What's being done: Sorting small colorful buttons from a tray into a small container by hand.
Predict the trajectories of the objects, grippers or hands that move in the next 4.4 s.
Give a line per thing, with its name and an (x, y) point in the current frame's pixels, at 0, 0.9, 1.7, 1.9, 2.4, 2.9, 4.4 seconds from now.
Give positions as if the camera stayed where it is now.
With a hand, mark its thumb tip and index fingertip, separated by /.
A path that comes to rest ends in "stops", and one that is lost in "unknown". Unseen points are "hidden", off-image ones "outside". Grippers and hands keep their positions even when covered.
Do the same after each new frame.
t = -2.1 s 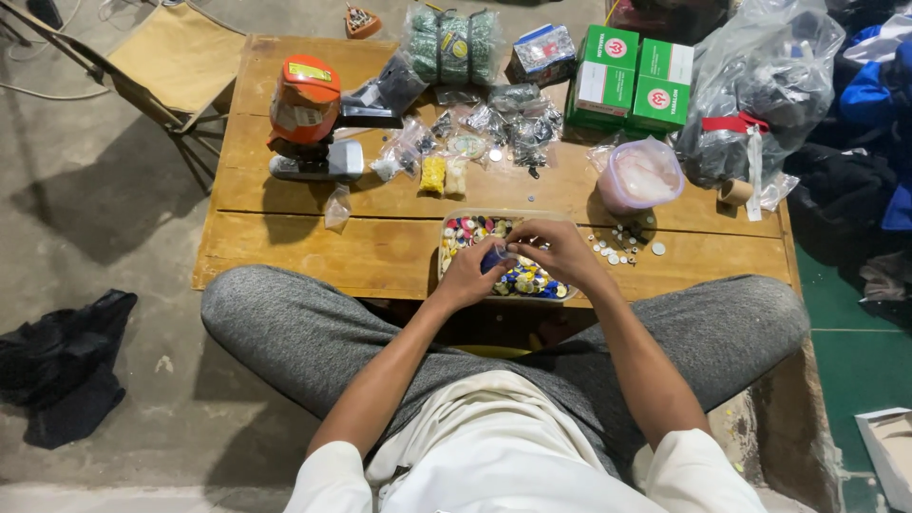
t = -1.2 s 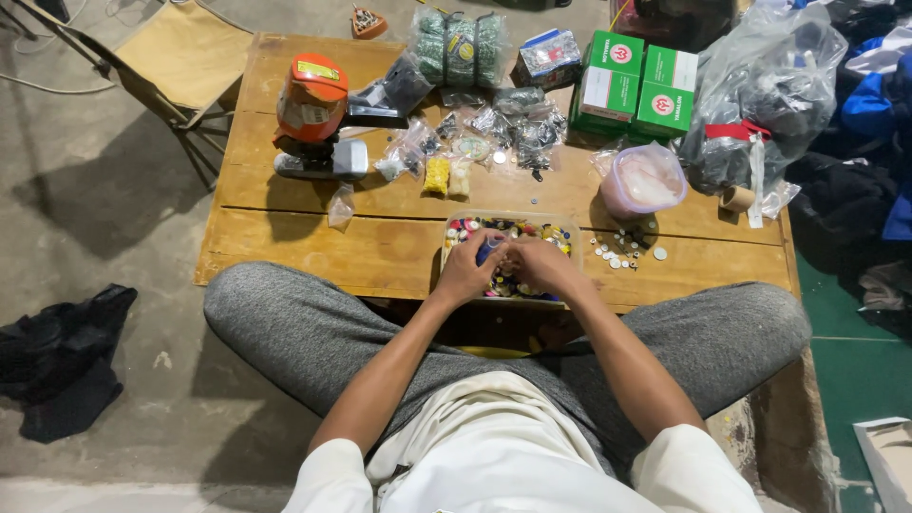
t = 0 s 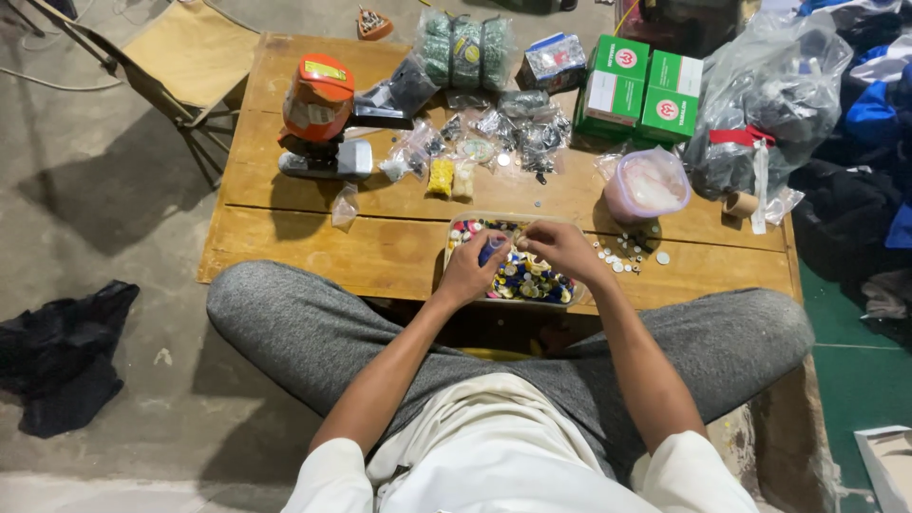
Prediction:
left hand: (510, 246)/(506, 239) (509, 245)/(505, 240) (509, 245)/(505, 239) (508, 246)/(505, 239) (506, 246)/(504, 239) (508, 247)/(505, 240) (515, 273)/(515, 240)
right hand: (524, 243)/(520, 237) (537, 242)/(523, 220) (527, 248)/(523, 240) (518, 261)/(520, 254) (509, 267)/(507, 253) (510, 261)/(508, 248) (533, 225)/(529, 220)

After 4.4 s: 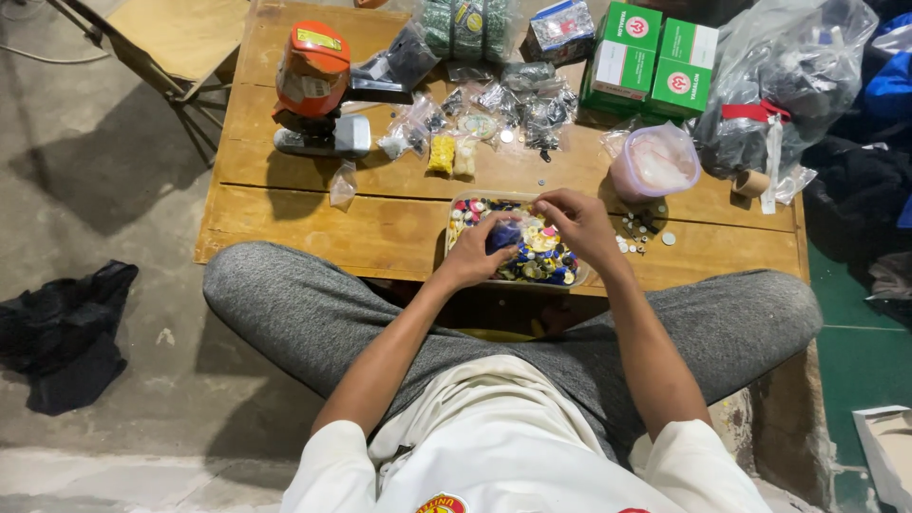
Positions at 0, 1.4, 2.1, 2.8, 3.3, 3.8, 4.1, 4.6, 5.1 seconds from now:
small clear bag of blue buttons: (503, 235) (485, 217) (488, 224) (496, 231) (501, 233) (499, 217) (504, 223) (496, 224) (503, 239)
left hand: (518, 254)/(519, 219) (501, 220)/(490, 210) (506, 227)/(500, 216) (518, 237)/(508, 225) (520, 247)/(513, 223) (512, 230)/(502, 208) (514, 238)/(506, 216) (511, 229)/(506, 214) (518, 250)/(516, 232)
right hand: (537, 204)/(533, 199) (530, 227)/(522, 212) (526, 222)/(523, 220) (528, 218)/(524, 209) (525, 213)/(519, 213) (517, 242)/(518, 232) (523, 238)/(519, 230) (539, 214)/(534, 203) (525, 230)/(522, 214)

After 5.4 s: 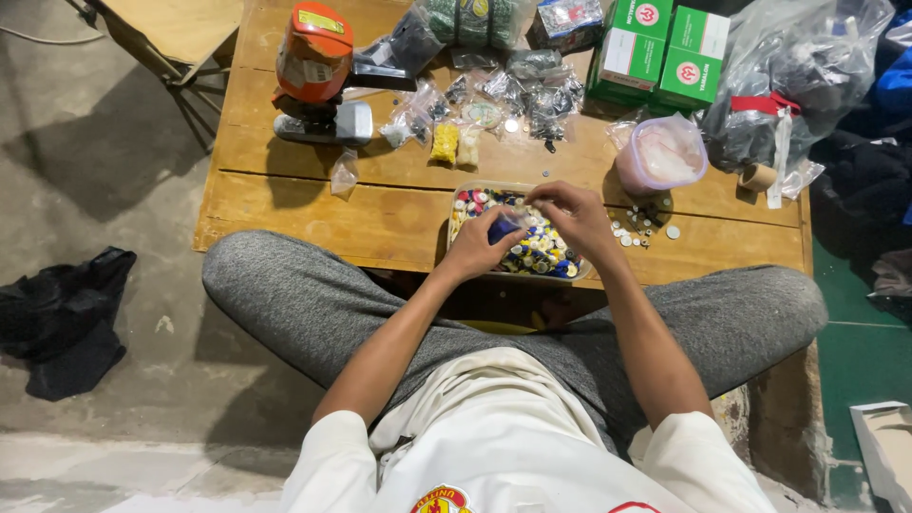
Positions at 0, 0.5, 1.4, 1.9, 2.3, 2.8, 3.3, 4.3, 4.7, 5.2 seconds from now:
small clear bag of blue buttons: (506, 225) (513, 219) (507, 219) (501, 214) (500, 218) (496, 218) (502, 222) (496, 213) stops
left hand: (525, 235)/(518, 214) (516, 234)/(521, 209) (518, 233)/(508, 216) (513, 218)/(502, 212) (508, 215)/(503, 204) (517, 222)/(505, 205) (518, 240)/(512, 205) (518, 231)/(500, 195) (513, 225)/(503, 198) (515, 218)/(501, 208)
right hand: (534, 205)/(527, 195) (512, 240)/(517, 228) (524, 233)/(521, 209) (543, 210)/(530, 193) (527, 211)/(527, 198) (529, 217)/(527, 203) (539, 198)/(534, 190) (533, 214)/(523, 203) (529, 220)/(525, 208) (546, 204)/(534, 197)

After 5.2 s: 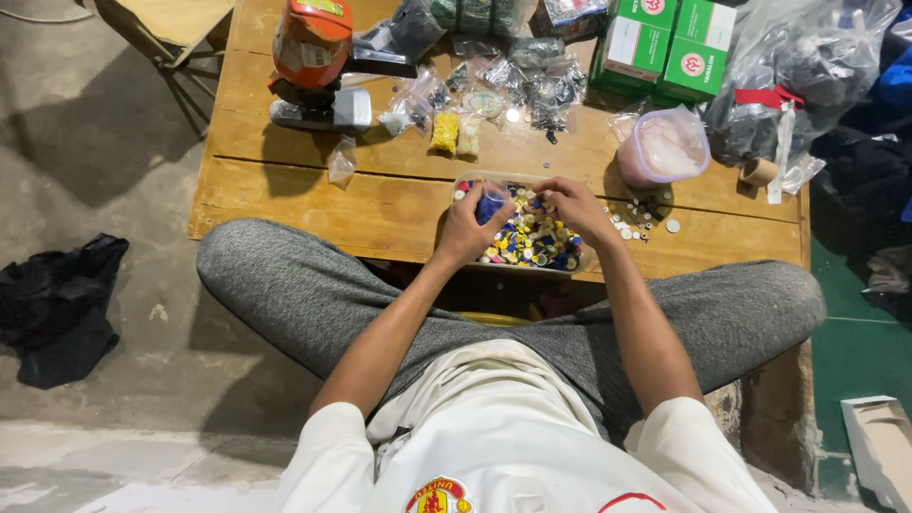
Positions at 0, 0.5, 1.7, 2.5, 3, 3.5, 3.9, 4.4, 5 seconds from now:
small clear bag of blue buttons: (490, 205) (494, 210) (498, 215) (495, 206) (499, 213) (506, 222) (498, 215) stops
left hand: (517, 209)/(502, 199) (521, 215)/(504, 207) (513, 224)/(510, 204) (508, 222)/(501, 192) (514, 223)/(510, 202) (524, 232)/(519, 210) (518, 215)/(513, 203) (514, 224)/(505, 191) (517, 218)/(508, 195)
right hand: (547, 195)/(535, 188) (529, 219)/(523, 205) (516, 241)/(514, 232) (538, 203)/(527, 200) (529, 219)/(525, 212) (522, 212)/(519, 204) (520, 234)/(525, 223) (531, 204)/(523, 201) (523, 210)/(523, 199)

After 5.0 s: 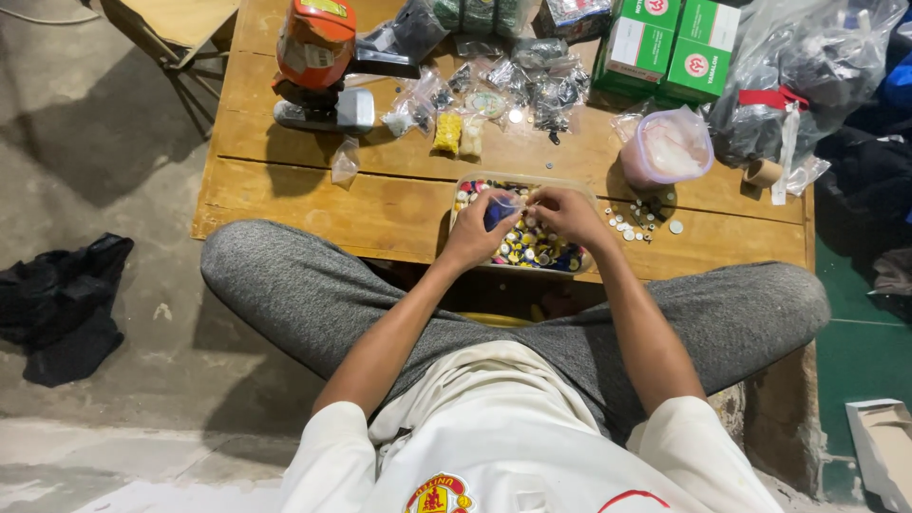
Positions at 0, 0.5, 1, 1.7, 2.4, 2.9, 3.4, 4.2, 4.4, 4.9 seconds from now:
left hand: (521, 218)/(511, 196) (526, 220)/(517, 206) (528, 239)/(522, 212) (526, 232)/(514, 198) (515, 220)/(512, 200) (517, 216)/(509, 195) (517, 215)/(506, 193) (524, 227)/(515, 211) (527, 233)/(522, 214) (521, 213)/(515, 208)
right hand: (527, 210)/(526, 199) (531, 214)/(526, 205) (531, 205)/(527, 198) (521, 233)/(526, 226) (536, 207)/(530, 201) (534, 209)/(528, 195) (531, 215)/(527, 194) (535, 200)/(535, 186) (526, 212)/(527, 199) (535, 204)/(529, 189)

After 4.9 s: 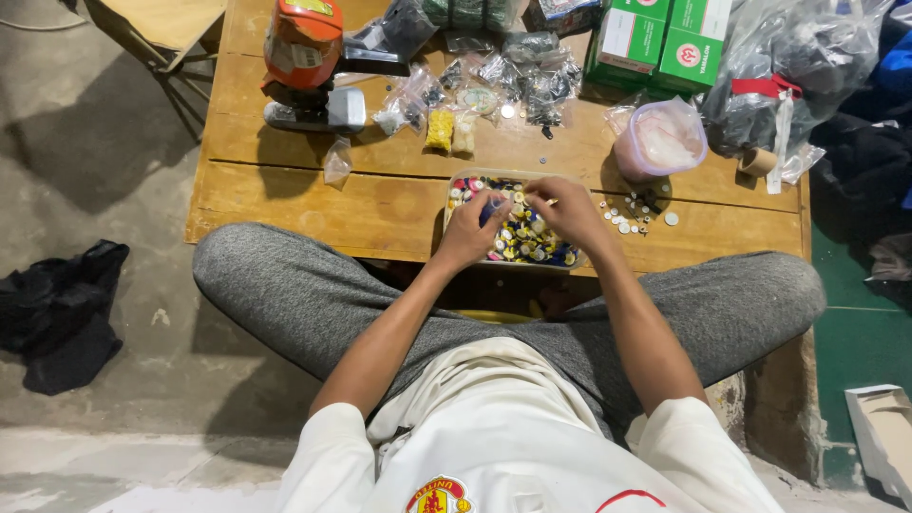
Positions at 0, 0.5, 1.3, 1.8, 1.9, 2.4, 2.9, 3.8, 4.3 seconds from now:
left hand: (514, 209)/(508, 204) (509, 212)/(501, 189) (518, 212)/(510, 195) (514, 220)/(512, 207) (508, 231)/(514, 210) (513, 220)/(505, 192) (509, 213)/(499, 193) (503, 204)/(496, 187) (500, 203)/(497, 188)
right hand: (528, 200)/(522, 185) (518, 223)/(515, 209) (533, 211)/(527, 201) (524, 207)/(523, 194) (517, 212)/(515, 200) (525, 219)/(519, 199) (520, 228)/(521, 216) (525, 199)/(523, 190) (516, 223)/(523, 217)

